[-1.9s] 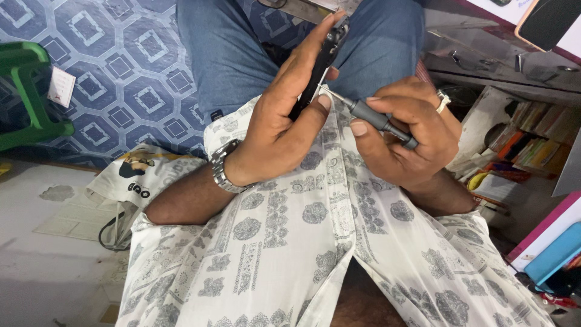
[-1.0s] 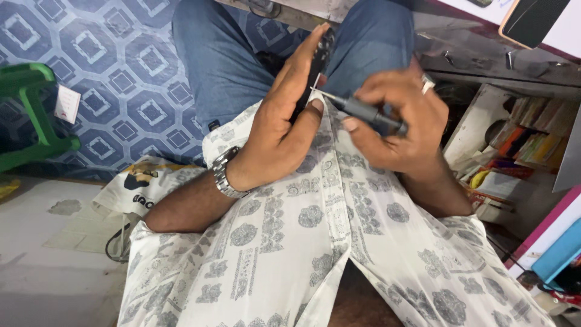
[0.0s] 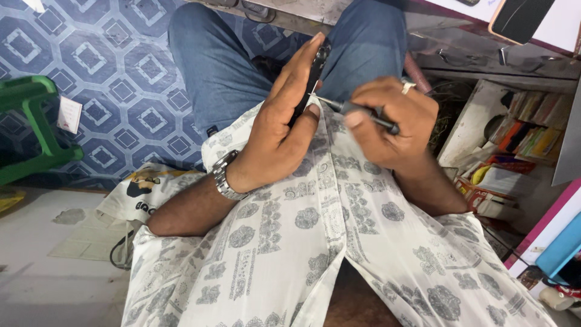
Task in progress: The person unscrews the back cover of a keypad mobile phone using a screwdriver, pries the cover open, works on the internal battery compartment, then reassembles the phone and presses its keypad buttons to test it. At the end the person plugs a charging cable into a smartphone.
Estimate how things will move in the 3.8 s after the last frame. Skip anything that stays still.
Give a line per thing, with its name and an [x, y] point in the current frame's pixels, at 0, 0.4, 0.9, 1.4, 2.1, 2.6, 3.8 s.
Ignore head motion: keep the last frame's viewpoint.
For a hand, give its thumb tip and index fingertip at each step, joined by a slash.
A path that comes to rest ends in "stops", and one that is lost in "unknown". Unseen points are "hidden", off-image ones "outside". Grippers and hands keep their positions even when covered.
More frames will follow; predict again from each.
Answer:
black keypad phone with exposed battery: [312, 82] [313, 83] [314, 84] [317, 83] [306, 80] [309, 96] [292, 104]
gray precision screwdriver: [360, 112] [360, 112] [363, 112] [363, 113] [370, 110] [390, 83] [404, 124]
left hand: [309, 111]/[312, 51] [310, 112]/[312, 51] [310, 113]/[314, 52] [311, 114]/[315, 54] [312, 105]/[304, 48] [293, 96]/[316, 62] [265, 118]/[292, 65]
right hand: [345, 113]/[357, 102] [343, 114]/[357, 100] [343, 114]/[360, 99] [344, 114]/[358, 102] [357, 111]/[371, 100] [402, 83]/[390, 81] [427, 128]/[407, 110]

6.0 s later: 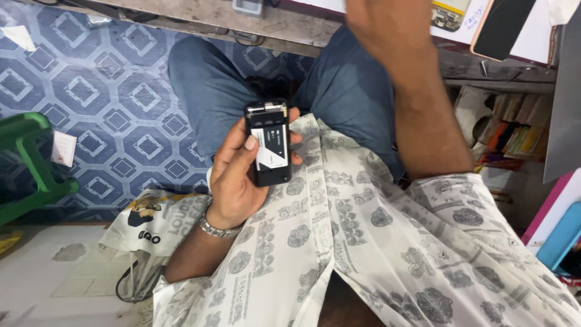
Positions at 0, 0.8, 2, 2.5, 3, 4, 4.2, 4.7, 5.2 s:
black keypad phone with exposed battery: [270, 144] [280, 132] [272, 140] [272, 140] [272, 139] [304, 129] stops
left hand: [250, 140]/[268, 107] [260, 126]/[282, 96] [254, 135]/[270, 106] [255, 134]/[271, 105] [256, 133]/[272, 104] [273, 133]/[297, 88] [274, 134]/[298, 86] [274, 134]/[298, 87] [276, 137]/[298, 95]

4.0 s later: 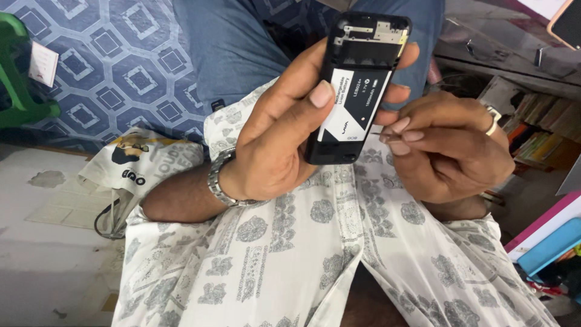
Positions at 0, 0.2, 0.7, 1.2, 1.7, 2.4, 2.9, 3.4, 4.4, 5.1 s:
black keypad phone with exposed battery: [357, 89] [358, 89] [358, 88] [361, 90] [362, 90] [364, 90] [367, 91] [372, 93] stops
small thin metal pry blade: [392, 135] [395, 133] [386, 127] [385, 126] [387, 126] [387, 126] [390, 124] [397, 135] [393, 137] [409, 136]
left hand: [318, 88]/[360, 33] [321, 89]/[361, 30] [321, 89]/[364, 31] [325, 92]/[361, 43] [325, 94]/[364, 38] [325, 94]/[362, 45] [329, 99]/[364, 45] [325, 99]/[367, 36] [328, 100]/[366, 38] [329, 99]/[368, 43]
right hand: [397, 136]/[412, 134] [403, 134]/[417, 131] [390, 135]/[410, 135] [388, 133]/[409, 133] [388, 132]/[410, 134] [386, 128]/[409, 133] [393, 131]/[413, 126] [400, 140]/[420, 131] [402, 140]/[415, 134] [416, 139]/[429, 127]

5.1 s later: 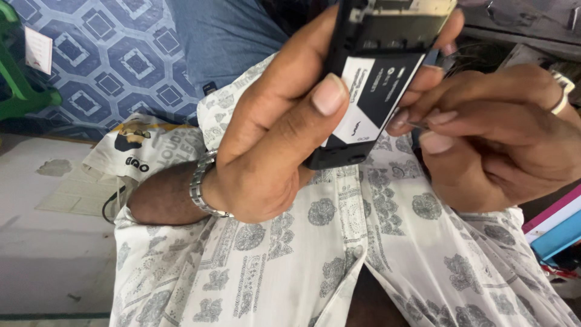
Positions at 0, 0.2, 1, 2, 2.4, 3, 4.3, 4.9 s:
black keypad phone with exposed battery: [377, 80] [389, 98] [357, 80] [314, 71] [351, 147] [359, 162] [359, 167] [355, 167]
small thin metal pry blade: [419, 125] [455, 122] [452, 120] [428, 113] [435, 139] [398, 152] [393, 155] [388, 160]
left hand: [327, 89]/[372, 18] [342, 110]/[384, 45] [332, 70]/[345, 15] [327, 68]/[308, 14] [355, 164]/[367, 122] [354, 184]/[367, 151] [354, 192]/[367, 150] [360, 185]/[366, 163]
right hand: [428, 128]/[443, 115] [466, 124]/[476, 120] [470, 122]/[485, 116] [441, 109]/[450, 108] [447, 138]/[464, 129] [414, 159]/[424, 148] [412, 163]/[411, 150] [416, 167]/[407, 158]

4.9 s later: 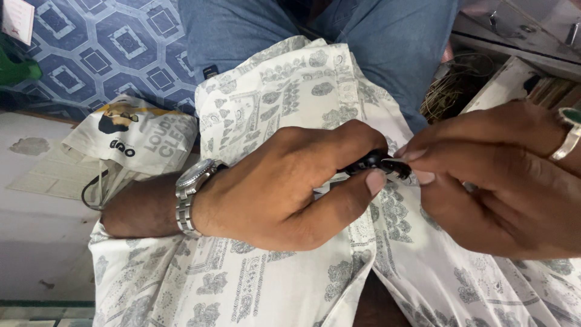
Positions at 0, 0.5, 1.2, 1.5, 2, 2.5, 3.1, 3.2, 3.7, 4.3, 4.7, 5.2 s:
black keypad phone with exposed battery: [368, 166] [367, 167] [368, 167] [369, 167] [369, 170] [367, 162] [365, 160] [365, 160] [366, 158] [356, 178] [358, 217] [359, 222]
small thin metal pry blade: [399, 161] [398, 164] [403, 164] [404, 164] [407, 164] [408, 158] [403, 150] [403, 150] [406, 150] [438, 167] [436, 206] [430, 209]
left hand: [373, 186]/[380, 163] [370, 187]/[373, 171] [373, 190]/[372, 173] [375, 190]/[377, 171] [375, 190]/[375, 177] [372, 184]/[374, 164] [368, 183]/[370, 163] [365, 184]/[367, 162] [369, 181]/[371, 159] [359, 190]/[397, 147] [352, 239]/[401, 199] [357, 246]/[379, 219]
right hand: [428, 170]/[421, 160] [419, 176]/[420, 162] [418, 191]/[411, 176] [429, 194]/[418, 171] [433, 174]/[426, 164] [424, 155]/[426, 145] [407, 151]/[417, 140] [407, 151]/[417, 140] [413, 150]/[420, 138] [443, 163]/[453, 152] [442, 199]/[466, 200] [432, 215]/[458, 211]

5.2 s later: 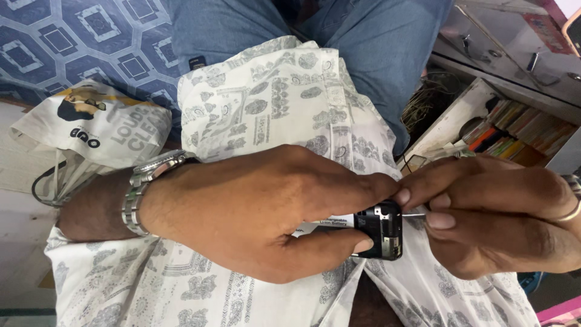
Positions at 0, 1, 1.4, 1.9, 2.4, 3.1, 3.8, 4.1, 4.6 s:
black keypad phone with exposed battery: [352, 225] [353, 224] [353, 224] [353, 225] [353, 224] [353, 224] [353, 224] [352, 224] [362, 185]
small thin metal pry blade: [417, 214] [414, 214] [414, 214] [411, 215] [412, 215] [413, 215] [412, 215] [412, 215] [428, 184]
left hand: [351, 250]/[371, 223] [353, 247]/[388, 214] [352, 249]/[392, 209] [350, 250]/[389, 212] [352, 249]/[375, 223] [352, 251]/[372, 226] [352, 250]/[378, 218] [349, 249]/[379, 215] [363, 203]/[402, 151]
right hand: [418, 220]/[444, 216] [416, 212]/[437, 218] [414, 212]/[440, 217] [411, 208]/[433, 218] [413, 211]/[436, 218] [413, 209]/[437, 219] [412, 205]/[432, 218] [417, 210]/[438, 219] [432, 182]/[454, 180]

